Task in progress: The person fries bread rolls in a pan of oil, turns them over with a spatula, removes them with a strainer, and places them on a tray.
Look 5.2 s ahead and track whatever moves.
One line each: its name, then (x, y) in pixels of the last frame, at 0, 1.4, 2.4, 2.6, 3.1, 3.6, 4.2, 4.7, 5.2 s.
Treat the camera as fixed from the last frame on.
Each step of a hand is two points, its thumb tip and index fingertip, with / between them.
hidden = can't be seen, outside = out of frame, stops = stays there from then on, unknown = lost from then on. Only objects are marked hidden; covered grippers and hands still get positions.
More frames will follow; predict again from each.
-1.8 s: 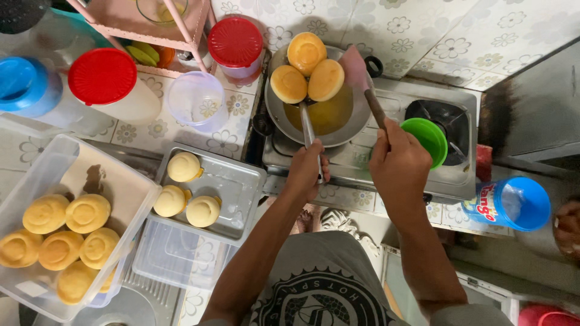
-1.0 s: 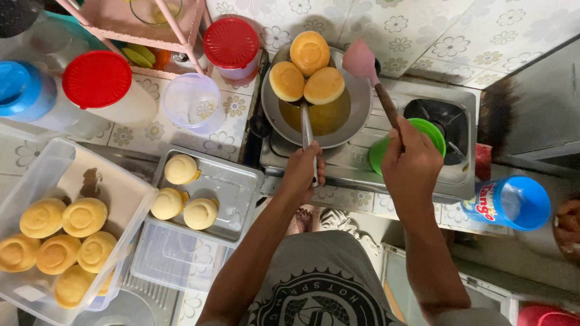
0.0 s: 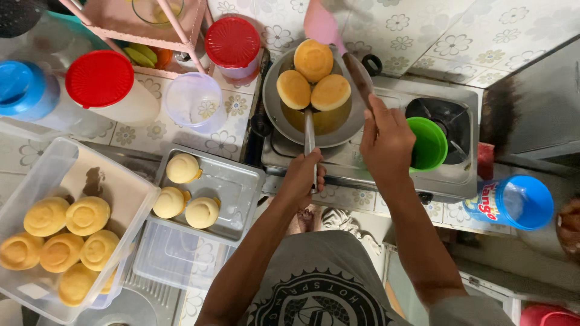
metal strainer with three fried rolls: (312, 92) (303, 85) (298, 93) (298, 89) (294, 91) (296, 92) stops
pink spatula with wooden handle: (347, 56) (367, 102) (372, 112) (377, 108) (372, 111) (371, 111) (373, 115) (378, 120) (378, 121)
left hand: (317, 150)/(322, 160) (303, 145)/(309, 157) (295, 149)/(300, 161) (297, 148)/(302, 159) (292, 149)/(297, 161) (294, 152)/(298, 163) stops
right hand: (369, 111)/(371, 97) (390, 145)/(385, 129) (393, 153)/(393, 140) (396, 156)/(397, 142) (393, 155)/(395, 143) (391, 152)/(395, 142) (389, 157)/(393, 146) (398, 162)/(401, 152) (397, 164)/(401, 153)

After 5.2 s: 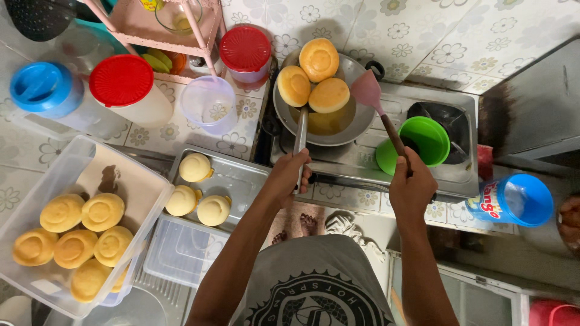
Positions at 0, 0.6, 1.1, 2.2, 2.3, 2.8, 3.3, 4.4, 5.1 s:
metal strainer with three fried rolls: (310, 91) (286, 93) (216, 100) (208, 103) stops
pink spatula with wooden handle: (384, 118) (408, 123) (430, 149) (424, 160) (429, 162) (427, 162) (427, 162) (394, 184) (394, 184)
left hand: (306, 150)/(309, 161) (279, 154)/(286, 167) (225, 161)/(234, 172) (217, 157)/(230, 162) (218, 158)/(231, 162) (209, 156)/(232, 161) (206, 163)/(233, 170) (222, 261)/(230, 261) (236, 243)/(237, 243)
right hand: (403, 158)/(407, 147) (432, 170)/(435, 162) (448, 197)/(439, 191) (437, 207)/(440, 200) (438, 209)/(441, 201) (424, 203)/(440, 200) (432, 202)/(469, 203) (234, 192)/(232, 190) (241, 192)/(242, 186)

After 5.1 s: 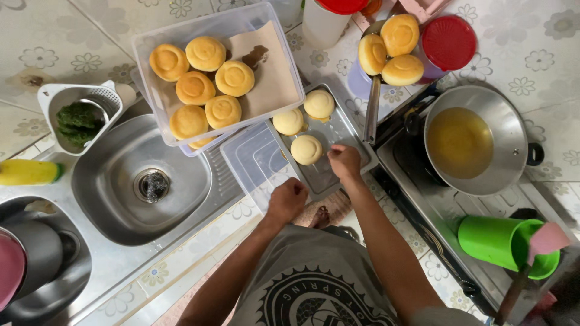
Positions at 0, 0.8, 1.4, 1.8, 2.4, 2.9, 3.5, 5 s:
plate lined with brown paper: hidden outside outside outside outside outside (193, 215) (208, 200)
left hand: (306, 190)/(303, 191) (254, 211)/(262, 211) (180, 317)/(191, 311) outside outside outside (185, 270)/(192, 272) (184, 249)/(192, 248)
right hand: (327, 154)/(330, 149) (306, 171)/(305, 165) (214, 258)/(213, 252) outside/(97, 317) outside/(53, 325) outside (244, 255)/(254, 239) (255, 236)/(265, 247)

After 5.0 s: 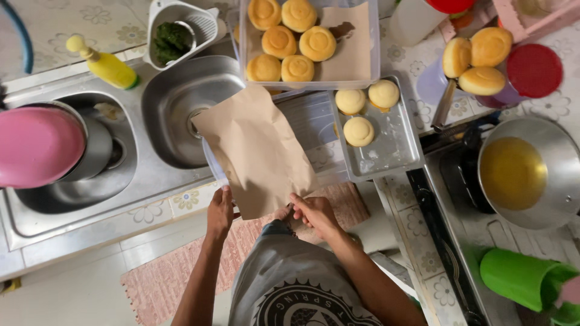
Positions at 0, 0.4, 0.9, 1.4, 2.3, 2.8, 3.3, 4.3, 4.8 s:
pale round dough roll: (358, 131) (358, 131) (358, 131) (353, 136) (366, 144) (383, 152) (483, 183) (529, 186) (520, 185)
left hand: (226, 182)/(228, 188) (247, 174)/(243, 168) (349, 161)/(339, 152) (342, 174)/(330, 153) (346, 170)/(332, 151) (356, 158)/(353, 145) (463, 168)/(464, 169) (521, 180)/(516, 172) (508, 173)/(503, 179)
right hand: (291, 195)/(295, 209) (372, 199)/(365, 205) (387, 161)/(386, 158) (366, 148)/(370, 138) (381, 151)/(380, 145) (401, 158)/(403, 153) (496, 199)/(498, 190) (535, 205)/(535, 208) (550, 197)/(536, 200)

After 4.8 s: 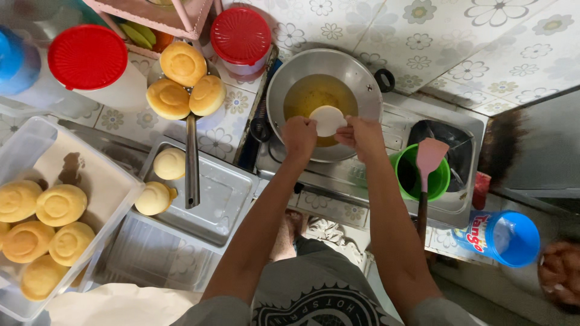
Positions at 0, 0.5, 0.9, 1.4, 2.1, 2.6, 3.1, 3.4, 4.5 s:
pale round dough roll: (327, 120) (328, 120) (330, 125) (308, 131) stops
small round gold liner: (327, 121) (328, 118) (331, 109) (276, 179) (215, 190) (215, 196) stops
left hand: (312, 120)/(314, 127) (317, 117)/(310, 119) (318, 109)/(312, 116) (253, 194)/(254, 184) (197, 230)/(189, 222) (205, 235)/(194, 222) stops
right hand: (346, 116)/(345, 123) (345, 120)/(344, 119) (346, 113)/(347, 111) (292, 174)/(293, 174) (203, 174)/(210, 165) (192, 173)/(196, 168) (186, 181)/(196, 170) (189, 176)/(193, 173) (190, 173)/(193, 171)

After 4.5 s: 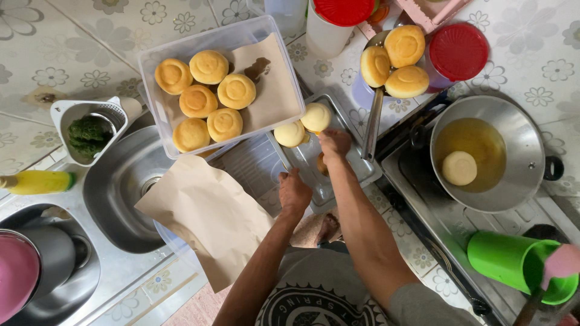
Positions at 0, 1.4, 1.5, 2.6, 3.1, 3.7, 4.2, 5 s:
pale round dough roll: (315, 117) (386, 172) (410, 173) (505, 161) (496, 162) (489, 174) (481, 176) (481, 176)
small round gold liner: hidden hidden hidden (510, 167) (507, 164) (520, 163) (469, 182) (330, 164)
left hand: (301, 187)/(299, 171) (363, 170)/(367, 172) (390, 170)/(392, 169) (502, 165)/(492, 166) (492, 159)/(482, 158) (507, 157)/(498, 159) (449, 188)/(449, 185) (304, 173)/(300, 164)
right hand: (320, 132)/(322, 132) (399, 186)/(401, 181) (425, 188)/(426, 182) (522, 173)/(522, 174) (530, 170)/(521, 174) (535, 169)/(524, 179) (485, 193)/(488, 188) (324, 150)/(328, 144)

